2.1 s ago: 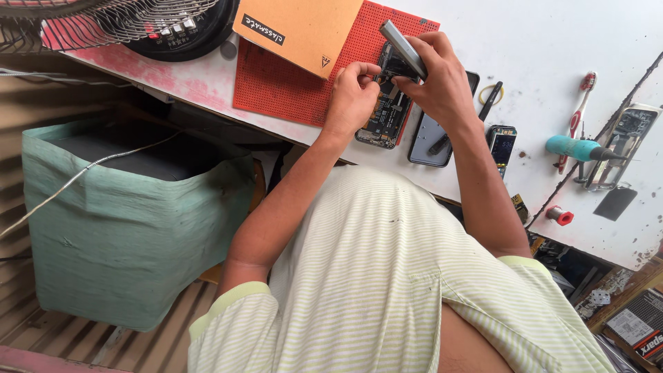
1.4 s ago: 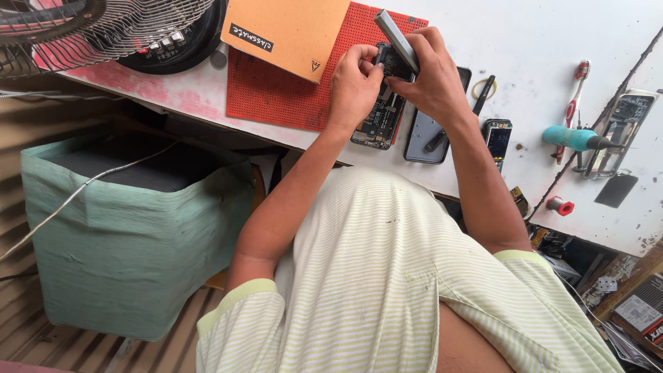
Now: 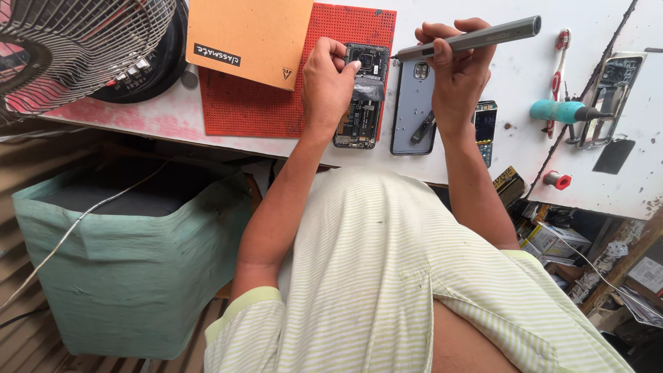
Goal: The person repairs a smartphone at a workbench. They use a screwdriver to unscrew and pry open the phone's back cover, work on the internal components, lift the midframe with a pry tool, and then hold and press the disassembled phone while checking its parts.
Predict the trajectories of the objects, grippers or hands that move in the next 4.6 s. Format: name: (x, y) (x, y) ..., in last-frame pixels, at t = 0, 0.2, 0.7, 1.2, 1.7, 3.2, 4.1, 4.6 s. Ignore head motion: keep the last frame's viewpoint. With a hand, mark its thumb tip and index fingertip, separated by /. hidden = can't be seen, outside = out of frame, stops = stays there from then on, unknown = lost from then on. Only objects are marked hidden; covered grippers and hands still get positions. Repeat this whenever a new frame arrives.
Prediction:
gray pen screwdriver: (468, 40) (449, 39) (438, 37) (438, 32) (435, 34) (499, 68) (516, 105) (534, 115)
black motherboard cover plate: (367, 66) (367, 66) (367, 66) (367, 66) (367, 66) (359, 70) (405, 95) (430, 109)
left hand: (357, 65)/(341, 58) (354, 66)/(339, 60) (355, 66)/(339, 59) (353, 61)/(342, 59) (349, 52)/(343, 56) (341, 57)/(337, 59) (432, 109)/(435, 85) (432, 104)/(433, 98)
right hand: (440, 43)/(459, 24) (423, 41)/(440, 23) (414, 40)/(427, 25) (408, 40)/(431, 13) (410, 39)/(424, 21) (472, 63)/(496, 52) (489, 95)/(513, 90) (504, 106)/(531, 99)

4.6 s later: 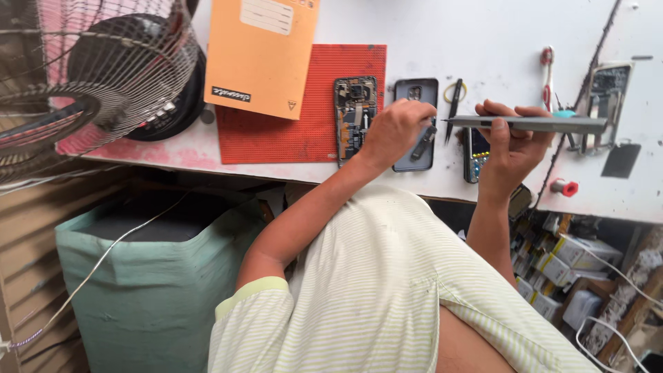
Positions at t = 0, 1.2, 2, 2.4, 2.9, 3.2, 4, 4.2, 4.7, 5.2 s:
opened smartphone: (355, 119) (355, 119) (356, 120) (360, 129) (379, 143) (381, 148) (383, 170) (384, 181) (378, 194) (375, 192)
gray pen screwdriver: (525, 123) (450, 119) (438, 117) stops
black motherboard cover plate: (427, 126) (412, 123) stops
left hand: (430, 122)/(431, 116) (343, 114)/(337, 110) (345, 134)/(331, 117) (354, 141)/(347, 112) (358, 145)/(352, 128) (365, 143)/(366, 133) (369, 158)/(366, 149) (369, 167)/(365, 160) (366, 177)/(361, 172) (363, 173)/(358, 169)
right hand: (498, 118)/(523, 110) (440, 130)/(458, 108) (367, 145)/(377, 111) (375, 145)/(384, 102) (391, 163)/(393, 126) (388, 167)/(390, 131) (389, 179)/(392, 143) (389, 186)/(392, 151) (385, 195)/(387, 164) (381, 194)/(383, 165)

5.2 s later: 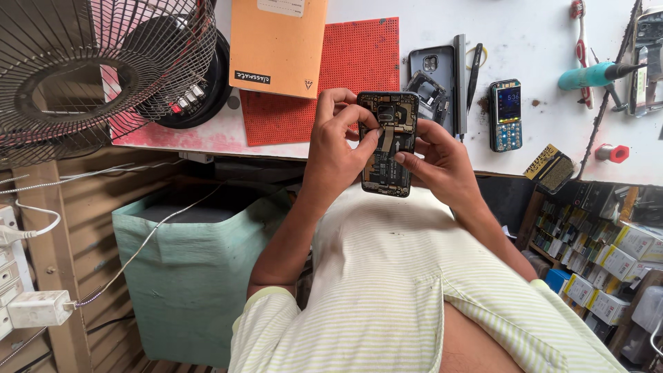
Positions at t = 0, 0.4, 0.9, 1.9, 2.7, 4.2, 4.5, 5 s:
opened smartphone: (387, 143) (387, 139) (395, 130) (394, 139) (391, 150) (395, 118) (393, 107) (395, 106)
left hand: (378, 132)/(372, 128) (376, 125)/(371, 121) (374, 119)/(371, 113) (374, 129)/(371, 123) (371, 138)/(365, 135) (389, 110)/(387, 100) (389, 97)/(385, 87) (391, 93)/(384, 87)
right hand: (400, 156)/(401, 127) (398, 151)/(400, 122) (406, 142)/(409, 112) (404, 153)/(405, 120) (402, 162)/(401, 133) (403, 134)/(407, 100) (402, 123)/(404, 87) (403, 121)/(405, 85)

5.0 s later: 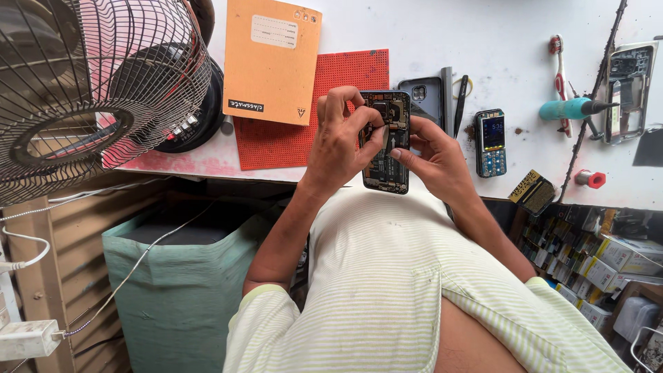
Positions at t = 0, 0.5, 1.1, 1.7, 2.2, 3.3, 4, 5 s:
opened smartphone: (386, 141) (387, 139) (386, 140) (385, 137) (386, 123) (387, 119) (383, 118) (370, 111)
left hand: (382, 130)/(376, 124) (390, 132)/(385, 124) (383, 128)/(380, 120) (383, 121)/(382, 114) (370, 114)/(361, 98) (385, 140)/(378, 109) (386, 140)/(375, 114) (350, 121)/(351, 97)
right hand: (394, 155)/(396, 121) (391, 153)/(393, 119) (390, 154)/(392, 119) (388, 146)/(389, 115) (399, 132)/(401, 100) (403, 131)/(408, 101) (409, 146)/(414, 134) (398, 158)/(410, 112)

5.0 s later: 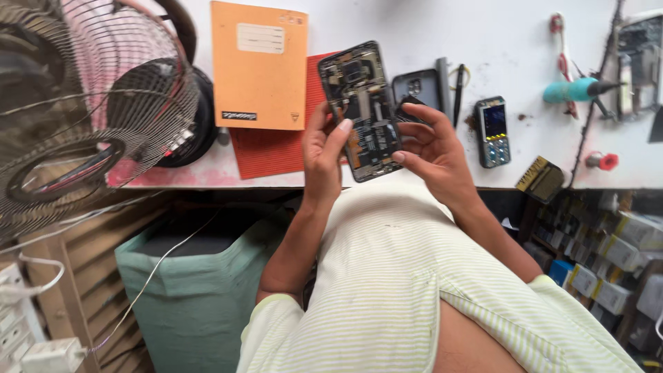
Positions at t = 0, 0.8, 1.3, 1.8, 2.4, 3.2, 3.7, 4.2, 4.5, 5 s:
opened smartphone: (363, 112) (316, 160) (307, 169) (317, 157) (320, 171) (319, 173) (322, 172) stops
black tweezers: (458, 94) (458, 94) (466, 94) (455, 194) (427, 245) (413, 258) (417, 244) (430, 242) (430, 240) (426, 229)
left hand: (343, 125)/(342, 99) (284, 156)/(328, 135) (254, 177)/(316, 139) (254, 178)/(311, 113) (248, 201)/(310, 126) (253, 203)/(303, 135) (258, 197)/(302, 131) (254, 203)/(307, 136) (258, 204)/(308, 134) (265, 199)/(304, 133)
right hand: (396, 158)/(405, 109) (460, 125)/(468, 109) (460, 120)/(472, 94) (430, 185)/(448, 175) (387, 233)/(402, 219) (374, 232)/(388, 227) (379, 226)/(392, 217) (386, 227)/(397, 216) (385, 223)/(395, 213) (384, 212)/(397, 204)

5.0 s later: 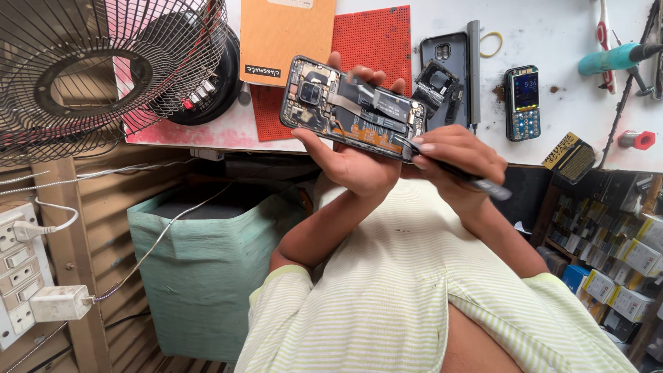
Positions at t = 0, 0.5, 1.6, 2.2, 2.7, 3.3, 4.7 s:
opened smartphone: (353, 110) (353, 104) (343, 106) (360, 106) (359, 102) (370, 103) (376, 106)
black tweezers: (458, 171) (471, 175) (432, 193) (449, 198) (461, 191) (455, 195) (543, 135)
left hand: (289, 133)/(335, 67) (283, 135)/(342, 61) (313, 123)/(325, 64) (384, 145)/(330, 57) (383, 144)/(341, 58) (394, 145)/(352, 57) (406, 161)/(380, 57)
right hand: (411, 160)/(427, 147) (418, 165)/(430, 152) (397, 168)/(408, 166) (415, 170)/(429, 172) (418, 169)/(434, 161) (416, 170)/(433, 170) (500, 133)/(528, 111)

